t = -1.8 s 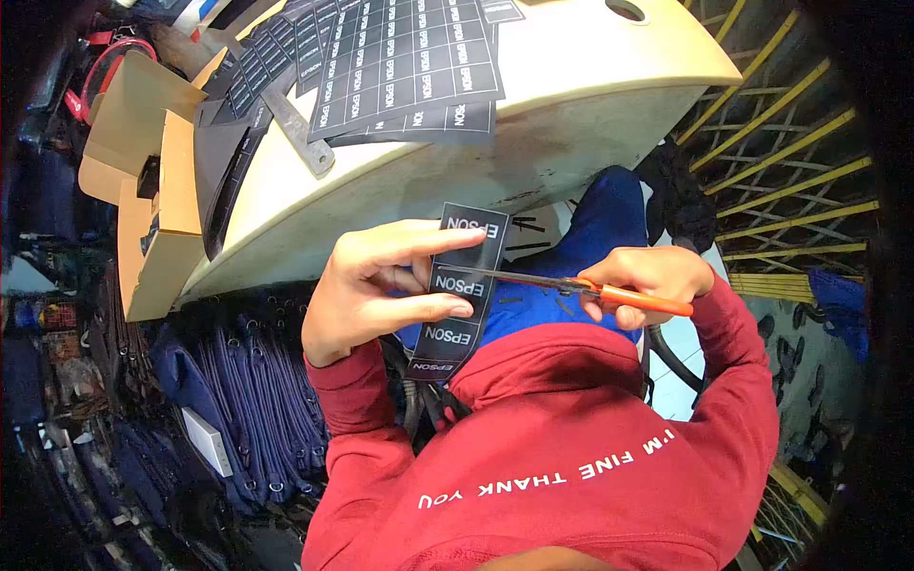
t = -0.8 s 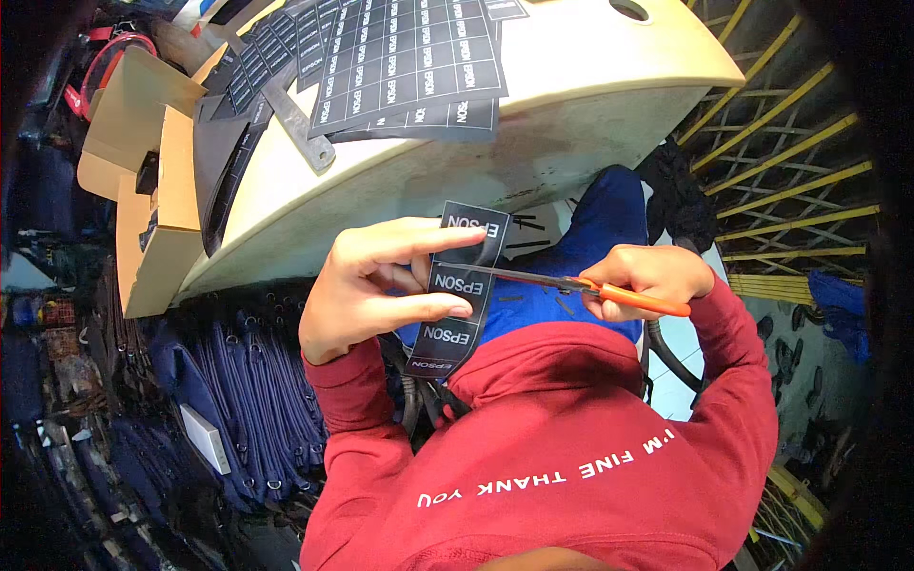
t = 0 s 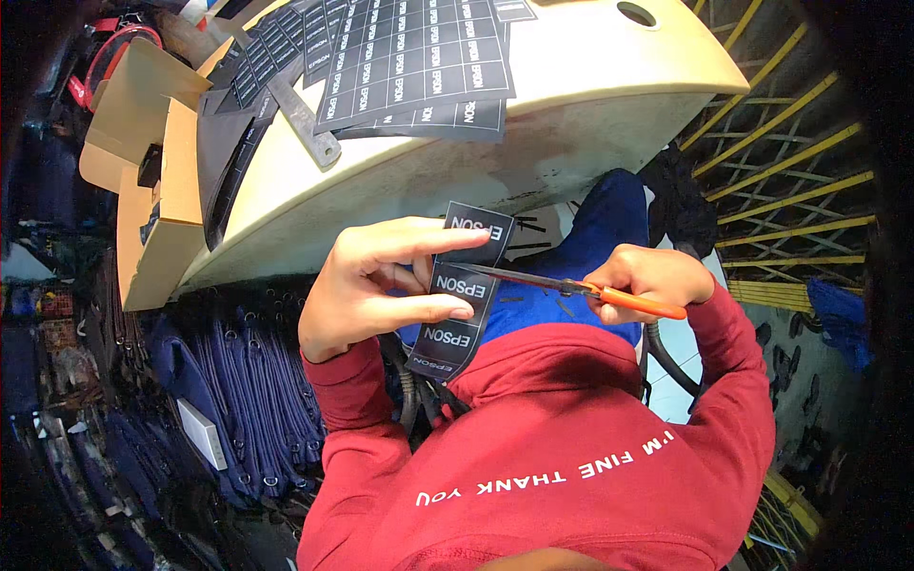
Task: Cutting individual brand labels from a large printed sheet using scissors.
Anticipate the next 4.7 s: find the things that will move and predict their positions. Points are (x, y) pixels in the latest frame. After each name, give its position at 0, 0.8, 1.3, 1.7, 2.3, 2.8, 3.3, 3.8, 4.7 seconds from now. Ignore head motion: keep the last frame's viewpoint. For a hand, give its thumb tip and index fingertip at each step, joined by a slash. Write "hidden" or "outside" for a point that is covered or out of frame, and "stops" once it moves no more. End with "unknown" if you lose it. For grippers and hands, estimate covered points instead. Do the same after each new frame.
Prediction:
orange-handled scissors: (576, 287) (571, 289) (568, 289) (611, 275) (625, 277) (627, 239) (599, 161) (565, 214) (582, 281)
black EPSON label strip: (461, 293) (466, 292) (463, 299) (449, 219) outside outside (530, 182) (450, 216) (454, 266)
left hand: (460, 313)/(478, 232) (465, 323)/(477, 237) (464, 308)/(481, 226) (450, 229)/(444, 149) outside outside (528, 179)/(527, 122) (470, 244)/(448, 157) (459, 304)/(470, 209)
right hand: (599, 318)/(615, 313) (596, 333)/(602, 316) (576, 321)/(597, 313) (611, 303)/(623, 310) (626, 292)/(626, 320) (614, 272)/(610, 263) (547, 202)/(551, 190) (549, 271)/(533, 237) (626, 332)/(585, 308)

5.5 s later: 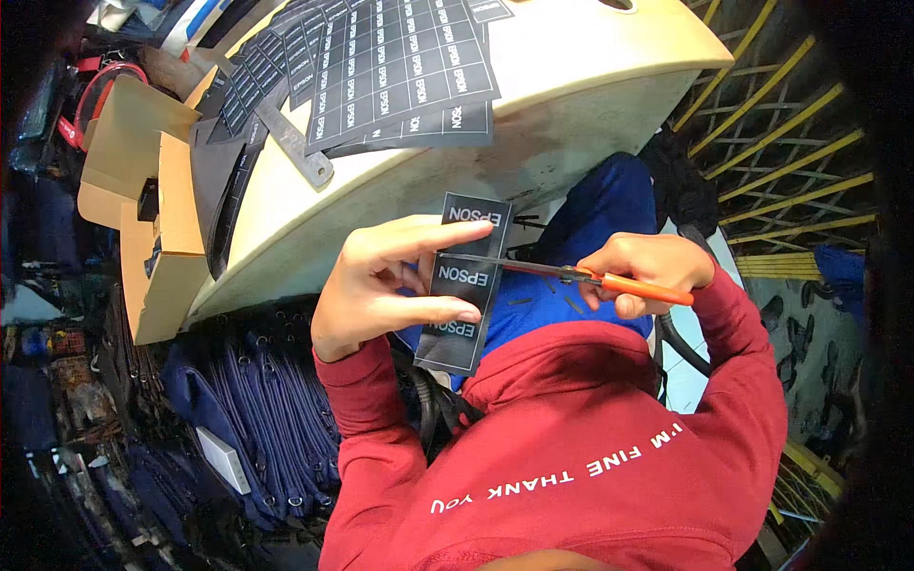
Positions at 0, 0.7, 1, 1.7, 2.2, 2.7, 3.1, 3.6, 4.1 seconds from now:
orange-handled scissors: (580, 276) (580, 278) (579, 278) (579, 280) (575, 280) (608, 264) (655, 238) (686, 232) (656, 231)
black EPSON label strip: (464, 281) (465, 284) (466, 285) (463, 289) (463, 293) (452, 271) (465, 150) outside outside
left hand: (470, 319)/(480, 226) (472, 322)/(485, 227) (472, 323)/(485, 229) (467, 338)/(474, 236) (472, 324)/(486, 232) (467, 268)/(461, 182) (482, 148)/(480, 97) outside outside
right hand: (620, 318)/(601, 306) (597, 311)/(606, 304) (597, 311)/(612, 302) (598, 311)/(613, 302) (591, 315)/(614, 296) (617, 298)/(636, 294) (648, 257)/(659, 273) (691, 235)/(674, 269) (644, 240)/(642, 260)

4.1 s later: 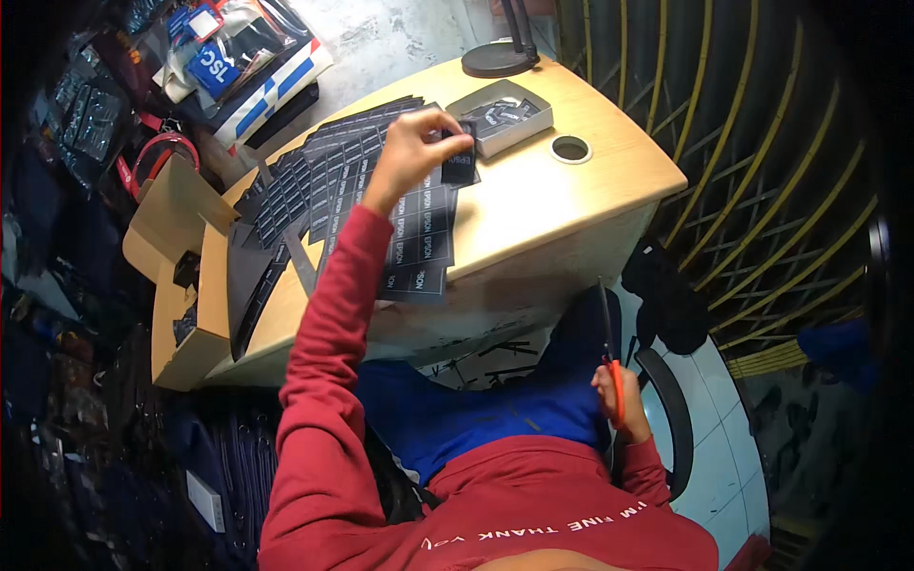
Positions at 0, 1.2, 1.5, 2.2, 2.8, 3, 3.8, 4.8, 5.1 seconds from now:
orange-handled scissors: (610, 360) (463, 353) (490, 385) (500, 411) (489, 413) (491, 413) (497, 412) (517, 396) (576, 386)
black EPSON label strip: (458, 157) (394, 344) (372, 351) (403, 385) (411, 388) (411, 388) (409, 389) (399, 393) (419, 283)
left hand: (465, 142)/(456, 132) (406, 379)/(392, 332) (385, 388)/(363, 331) (399, 419)/(401, 361) (401, 429)/(408, 366) (401, 429)/(407, 366) (400, 431)/(406, 368) (399, 414)/(401, 351) (419, 294)/(420, 258)
right hand: (597, 369)/(597, 386) (437, 384)/(443, 371) (485, 423)/(491, 390) (513, 447)/(515, 434) (494, 443)/(510, 433) (493, 438)/(514, 431) (494, 437)/(526, 428) (515, 425)/(548, 417) (570, 405)/(585, 421)

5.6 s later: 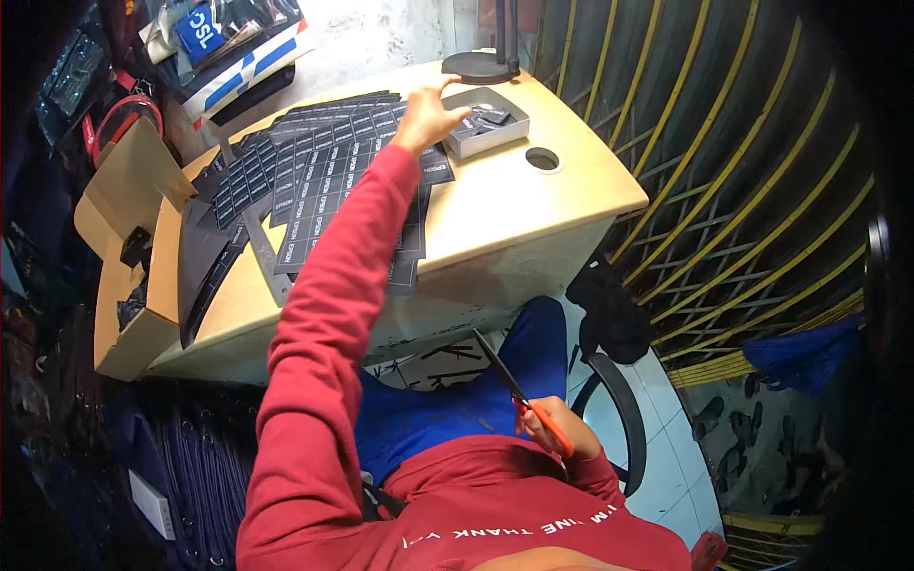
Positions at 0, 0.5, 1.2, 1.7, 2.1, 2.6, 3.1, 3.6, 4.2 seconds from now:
orange-handled scissors: (523, 400) (503, 360) (481, 376) (490, 355) (491, 367) (500, 354) (495, 346) (520, 264) (499, 276)
large black EPSON label sheet: (336, 200) (336, 200) (346, 193) (351, 196) (357, 185) (356, 193) (366, 204) (394, 255) (377, 251)
left hand: (470, 114)/(459, 83) (412, 278)/(377, 220) (388, 242)/(382, 239) (415, 253)/(394, 214) (421, 238)/(409, 208) (364, 236)/(363, 223) (358, 255)/(371, 246) (345, 331)/(348, 321) (305, 337)/(299, 328)
right hand: (520, 414)/(523, 430) (489, 380)/(495, 385) (472, 401)/(489, 390) (476, 380)/(492, 373) (483, 391)/(496, 386) (488, 379)/(499, 371) (481, 371)/(487, 363) (482, 275)/(486, 290) (458, 289)/(457, 302)

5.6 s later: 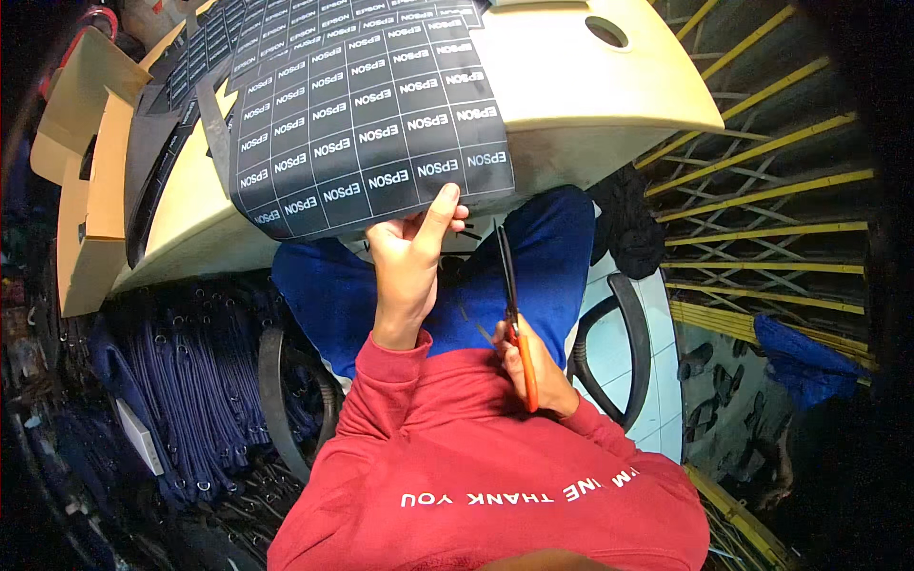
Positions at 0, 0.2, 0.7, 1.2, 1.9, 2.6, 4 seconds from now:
orange-handled scissors: (514, 323) (495, 304) (490, 275) (492, 274) (488, 275) (488, 274) (489, 254)
large black EPSON label sheet: (368, 136) (371, 138) (379, 143) (380, 144) (381, 146) (379, 146) (385, 158)
right hand: (498, 348)/(500, 337) (483, 331)/(481, 326) (483, 305)/(473, 308) (487, 304)/(475, 304) (475, 297)/(478, 316) (474, 295)/(487, 324) (480, 268)/(473, 301)

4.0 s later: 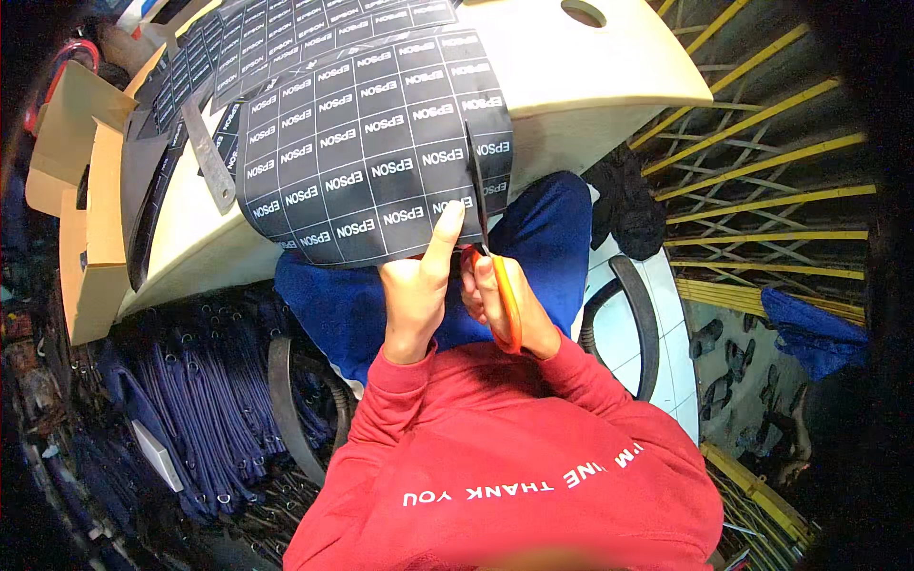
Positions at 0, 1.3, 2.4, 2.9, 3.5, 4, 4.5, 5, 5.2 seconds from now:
orange-handled scissors: (486, 246) (493, 227) (490, 225) (492, 219) (490, 217) (488, 217) (491, 207) stops
large black EPSON label sheet: (371, 160) (383, 159) (375, 166) (380, 168) (373, 174) (374, 171) (375, 178) (374, 182) hidden
left hand: (453, 210)/(448, 211) (456, 221)/(439, 199) (455, 222)/(443, 206) (453, 236)/(444, 222) (451, 241)/(442, 224) (451, 243)/(436, 225) (454, 250)/(440, 232) (451, 254)/(434, 233) unknown
right hand: (476, 260)/(474, 294) (482, 246)/(469, 275) (476, 240)/(480, 276) (477, 238)/(479, 268) (481, 233)/(487, 269) (475, 232)/(481, 272) (478, 221)/(477, 260) (476, 214)/(477, 250) (476, 214)/(478, 251)

